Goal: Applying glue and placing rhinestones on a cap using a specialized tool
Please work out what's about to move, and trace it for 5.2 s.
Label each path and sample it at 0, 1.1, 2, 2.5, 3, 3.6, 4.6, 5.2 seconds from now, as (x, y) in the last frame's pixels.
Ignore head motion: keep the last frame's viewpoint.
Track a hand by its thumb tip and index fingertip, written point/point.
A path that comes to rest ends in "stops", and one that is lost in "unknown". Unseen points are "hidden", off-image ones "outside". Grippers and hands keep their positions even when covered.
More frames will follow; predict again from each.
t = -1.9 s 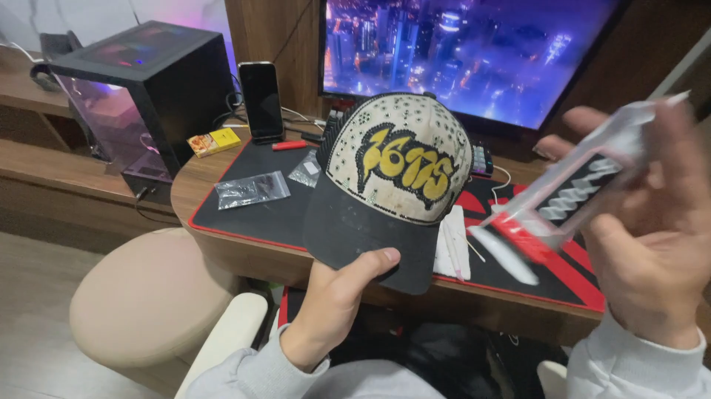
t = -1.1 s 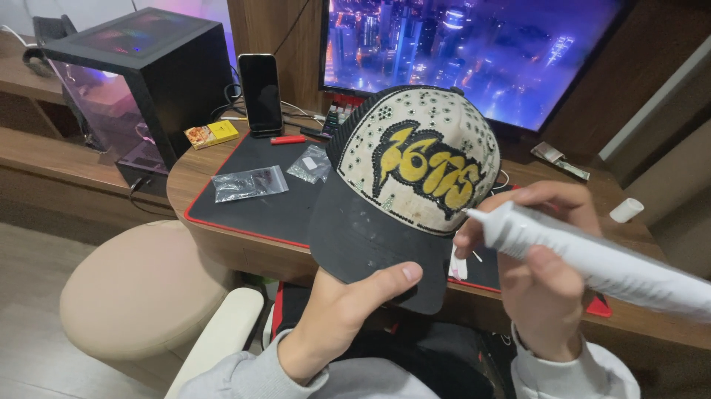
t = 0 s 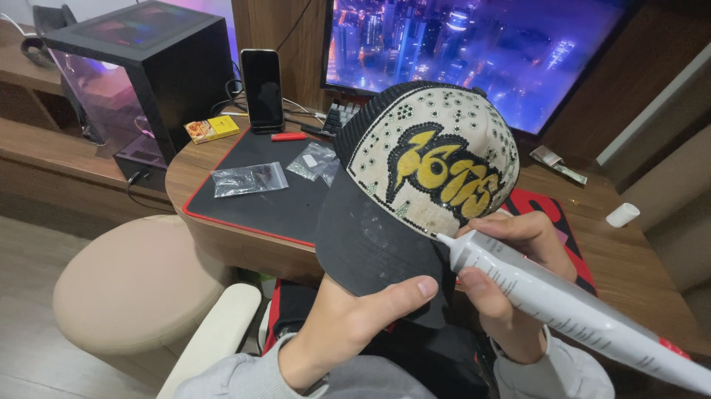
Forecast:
black and cream cap with yellow lettering: (416, 197) (414, 186) (395, 179) (356, 154) (357, 159) (318, 131) (312, 131) (280, 115)
glue tube: (578, 316) (635, 274) (612, 260) (519, 201) (506, 182) (446, 186) hidden (455, 190)
left hand: (432, 279)/(430, 214) (432, 276)/(428, 229) (378, 233)/(378, 225) (350, 200)/(340, 171) (363, 207)/(352, 179) (317, 172)/(307, 150) (311, 165)/(308, 148) (277, 148)/(277, 137)
right hand: (467, 267)/(485, 235) (591, 253)/(589, 221) (527, 208)/(565, 171) (495, 201)/(507, 174) (493, 174)/(539, 124) (435, 197)/(431, 181) (424, 195)/(413, 172) (484, 209)/(490, 188)

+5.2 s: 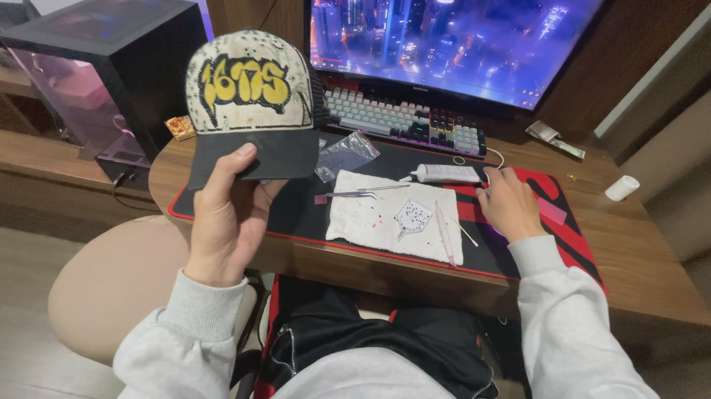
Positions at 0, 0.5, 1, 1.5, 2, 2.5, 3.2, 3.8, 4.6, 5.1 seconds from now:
black and cream cap with yellow lettering: (253, 109) (248, 109) (251, 115) (260, 120) (281, 120) (379, 162) (415, 194) stops
thin metal rhinestone tool: (383, 187) (383, 187) (370, 187) (367, 184) (390, 189) (473, 207) (479, 238) (490, 244) stops
left hand: (252, 145)/(253, 132) (241, 142)/(246, 129) (251, 150)/(256, 142) (266, 153)/(265, 144) (307, 167)/(288, 136) (378, 228)/(363, 166) (423, 268)/(426, 215) (427, 273)/(423, 215) (426, 272)/(423, 209) (433, 280)/(432, 227)
right hand: (479, 193)/(485, 171) (381, 201)/(372, 188) (385, 186)/(378, 185) (377, 184)/(370, 182) (381, 157)/(377, 154) (470, 192)/(480, 164) (457, 231)/(464, 223) (449, 228)/(466, 234) (446, 226)/(461, 234) (448, 222)/(464, 232)

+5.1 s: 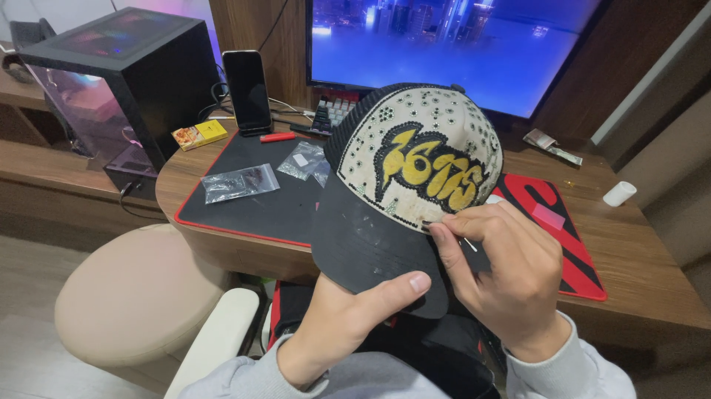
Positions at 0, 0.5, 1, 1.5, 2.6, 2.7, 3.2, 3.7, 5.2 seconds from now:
left hand: (421, 277)/(420, 227) (429, 283)/(421, 219) (429, 282)/(422, 220) (434, 285)/(421, 214) (436, 287)/(425, 220) (441, 292)/(425, 219) (441, 291)/(428, 219) (444, 296)/(429, 218) (446, 299)/(429, 217)

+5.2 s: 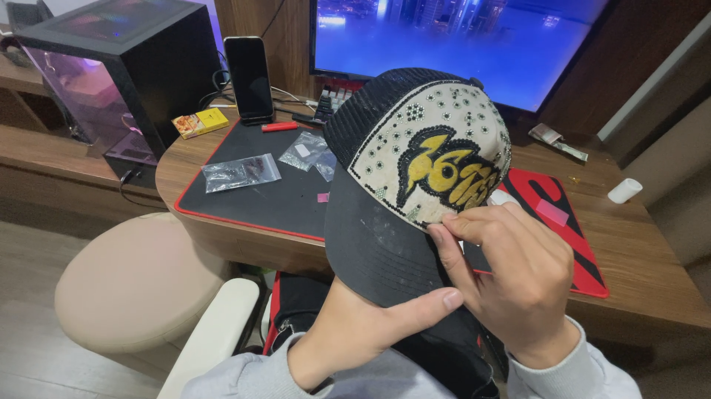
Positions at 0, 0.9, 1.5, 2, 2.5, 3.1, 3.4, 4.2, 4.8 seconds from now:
thin metal rhinestone tool: (441, 224) (441, 227) (439, 236) (440, 233) (438, 230) (438, 234) (437, 234) (507, 215) (465, 228)
left hand: (453, 296)/(437, 212) (456, 299)/(440, 216) (461, 305)/(457, 253) (458, 302)/(449, 229) (457, 300)/(445, 225) (459, 303)/(450, 237) (460, 304)/(448, 229) (442, 286)/(432, 218) (434, 274)/(425, 211)
right hand: (435, 226)/(452, 234) (436, 229)/(453, 232) (433, 234)/(455, 244) (437, 233)/(455, 237) (440, 230)/(449, 235) (432, 235)/(452, 239) (432, 235)/(452, 242) (503, 214)/(521, 216) (458, 230)/(471, 234)

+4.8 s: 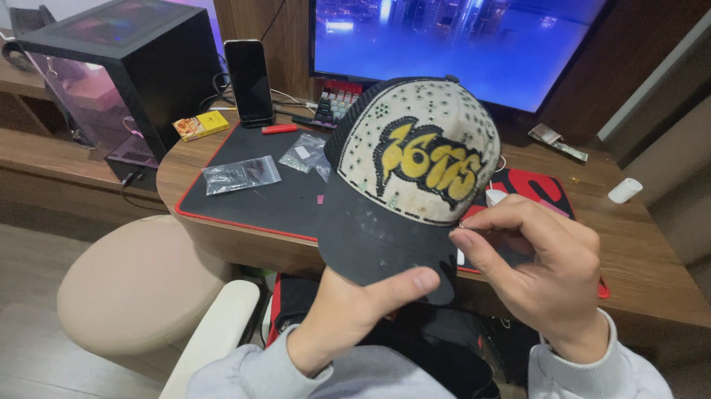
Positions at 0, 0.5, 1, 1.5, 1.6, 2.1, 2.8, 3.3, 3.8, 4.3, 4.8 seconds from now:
black and cream cap with yellow lettering: (407, 186) (281, 125) (339, 152) (395, 181) (396, 182) (408, 187) (409, 187) (415, 188) (427, 190) stops
thin metal rhinestone tool: (463, 227) (436, 201) (418, 183) (424, 217) (424, 217) (430, 231) (438, 243) stops
left hand: (432, 273)/(423, 211) (315, 166)/(300, 138) (383, 216)/(363, 176) (445, 284)/(426, 213) (444, 286)/(427, 213) (460, 303)/(441, 235) (458, 300)/(452, 266) (466, 312)/(454, 238) (466, 321)/(453, 269) (470, 315)/(463, 250) (467, 315)/(459, 250)
right hand: (456, 230)/(469, 233) (404, 216)/(394, 208) (422, 188)/(420, 187) (427, 218)/(442, 224) (426, 217)/(443, 224) (433, 231)/(472, 247) (437, 245)/(460, 246) (441, 233)/(474, 251) (441, 245)/(476, 257) (439, 240)/(460, 246) (441, 241)/(476, 256)

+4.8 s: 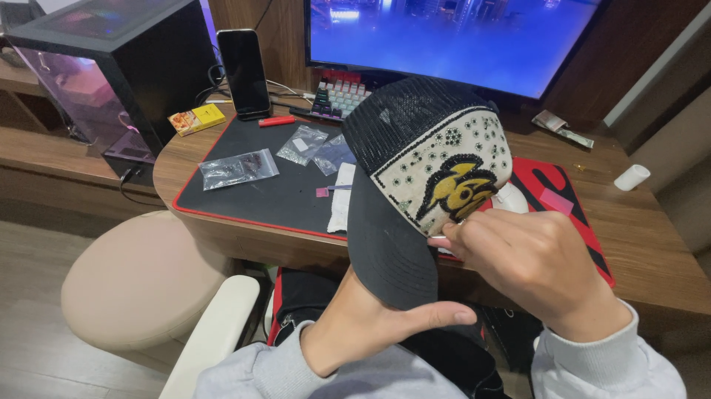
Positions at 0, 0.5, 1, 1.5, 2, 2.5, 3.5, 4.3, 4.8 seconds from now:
black and cream cap with yellow lettering: (423, 186) (422, 186) (417, 185) (417, 187) (415, 187) (419, 186) (414, 188) (408, 183) (309, 147)
thin metal rhinestone tool: (439, 236) (445, 232) (437, 232) (437, 234) (437, 230) (437, 235) (439, 230) (444, 242) (419, 178)
left hand: (470, 316)/(462, 247) (468, 313)/(457, 227) (470, 316)/(456, 236) (469, 308)/(456, 223) (471, 307)/(460, 233) (473, 312)/(461, 247) (471, 308)/(455, 221) (445, 275)/(435, 207) (348, 192)/(330, 157)
right hand: (443, 237)/(480, 253) (444, 236)/(479, 249) (443, 232)/(482, 252) (444, 233)/(479, 250) (441, 231)/(485, 253) (448, 231)/(485, 257) (438, 235)/(476, 248) (442, 243)/(473, 251) (416, 184)/(426, 185)

